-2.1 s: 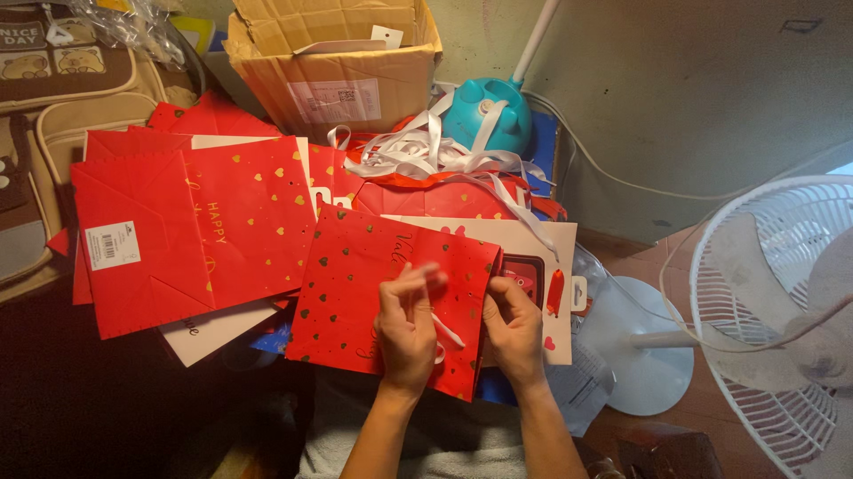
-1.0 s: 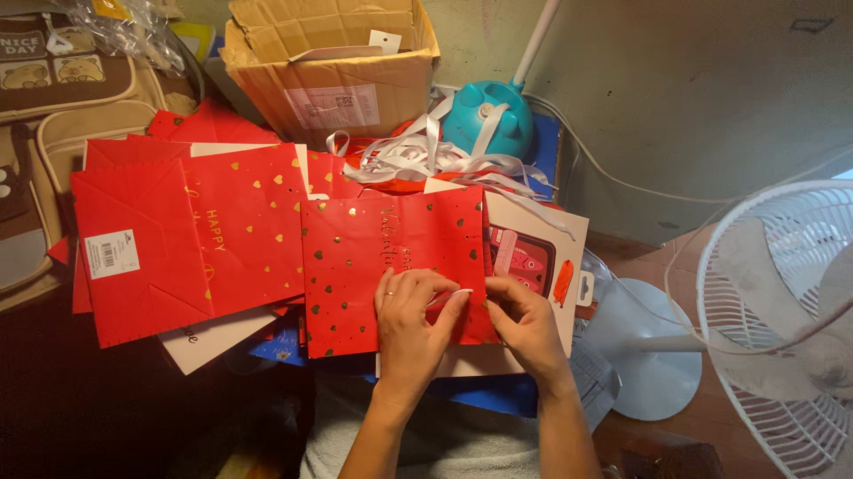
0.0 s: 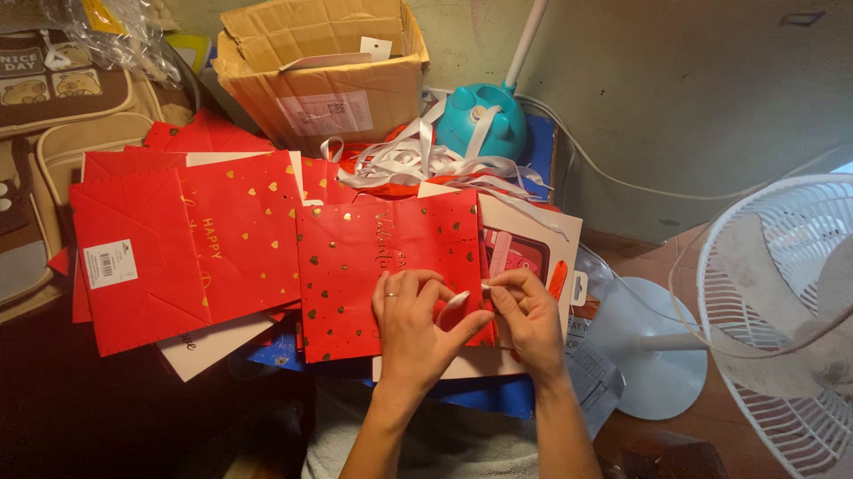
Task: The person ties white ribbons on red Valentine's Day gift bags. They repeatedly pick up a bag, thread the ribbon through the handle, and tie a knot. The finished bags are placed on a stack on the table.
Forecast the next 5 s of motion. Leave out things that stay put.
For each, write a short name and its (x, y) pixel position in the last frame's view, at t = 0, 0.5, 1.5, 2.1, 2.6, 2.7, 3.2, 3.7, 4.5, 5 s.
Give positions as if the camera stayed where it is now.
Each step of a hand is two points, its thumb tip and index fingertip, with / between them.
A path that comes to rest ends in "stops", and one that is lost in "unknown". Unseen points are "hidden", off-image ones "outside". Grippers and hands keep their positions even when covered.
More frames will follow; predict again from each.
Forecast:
white satin ribbon: (464, 297) (487, 283) (499, 272) (504, 271) (504, 270) (505, 270) (520, 281) (529, 292) stops
left hand: (486, 314)/(451, 301) (476, 306)/(454, 301) (469, 312)/(456, 301) (469, 310)/(455, 299) (474, 311)/(456, 297) (474, 311)/(456, 297) (472, 311)/(454, 290) (479, 317)/(454, 290) (462, 307)/(460, 299) (466, 313)/(462, 308)
right hand: (498, 291)/(492, 284) (511, 287)/(511, 264) (479, 296)/(481, 292) (475, 298)/(479, 293) (474, 308)/(473, 289) (475, 302)/(476, 291) (476, 310)/(475, 292) (474, 306)/(472, 295) (488, 299)/(478, 290) (491, 301)/(479, 296)

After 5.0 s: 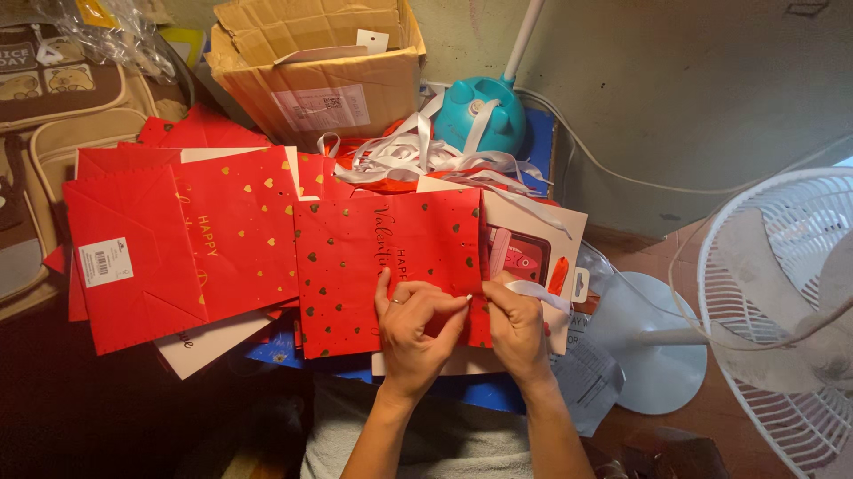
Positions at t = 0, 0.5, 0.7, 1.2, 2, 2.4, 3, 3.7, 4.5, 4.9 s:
red Valentine's Day gift bag with gold hearts: (389, 273) (387, 274) (385, 274) (384, 276) (352, 279) (354, 263) (191, 246) stops
white satin ribbon: (528, 289) (528, 286) (530, 284) (577, 282) hidden hidden hidden hidden hidden hidden
white 'Packed with Love' camera-print gift bag: (504, 266) (504, 266) (504, 266) (504, 266) (504, 266) (504, 266) (495, 271) (414, 271) stops
red satin ribbon: (558, 277) (558, 277) (558, 277) (558, 277) (558, 277) (558, 277) (558, 277) (558, 277) (467, 260) (448, 267)
left hand: (465, 309)/(462, 304) (474, 316)/(469, 312) (474, 308)/(463, 308) (489, 313)/(461, 273) (455, 297)/(451, 286) (474, 319)/(465, 307) (426, 314)/(429, 294) (444, 370)/(445, 284) (462, 268)/(453, 266) (444, 278)/(437, 280)
right hand: (491, 297)/(478, 291) (494, 299)/(479, 289) (495, 298)/(477, 285) (534, 270)/(513, 254) (488, 198)/(475, 175) (473, 261)/(462, 211) (445, 286)/(435, 264) (467, 277)/(483, 239) (492, 280)/(489, 244) (486, 272)/(478, 243)

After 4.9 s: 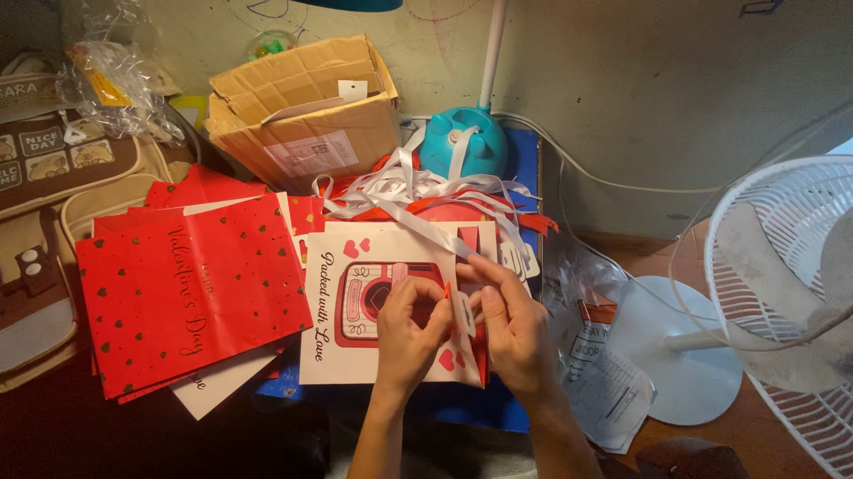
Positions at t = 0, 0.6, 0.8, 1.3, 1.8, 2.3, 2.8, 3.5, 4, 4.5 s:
white 'Packed with Love' camera-print gift bag: (396, 303) (392, 309) (391, 310) (386, 308) (381, 306) (377, 306) (378, 308) (375, 309) (379, 308) (388, 310)
left hand: (447, 301)/(441, 303) (442, 300)/(438, 299) (436, 302)/(431, 301) (430, 307)/(427, 307) (403, 305)/(405, 305) (442, 297)/(441, 289) (427, 297)/(425, 295) (413, 299)/(415, 295) (451, 299)/(438, 278) (430, 298)/(431, 299)
right hand: (486, 291)/(475, 263) (470, 260)/(461, 247) (459, 292)/(454, 265) (453, 285)/(456, 279) (466, 288)/(458, 280) (462, 301)/(457, 298) (458, 311)/(444, 308) (480, 307)/(474, 281) (475, 300)/(473, 281) (484, 309)/(482, 302)

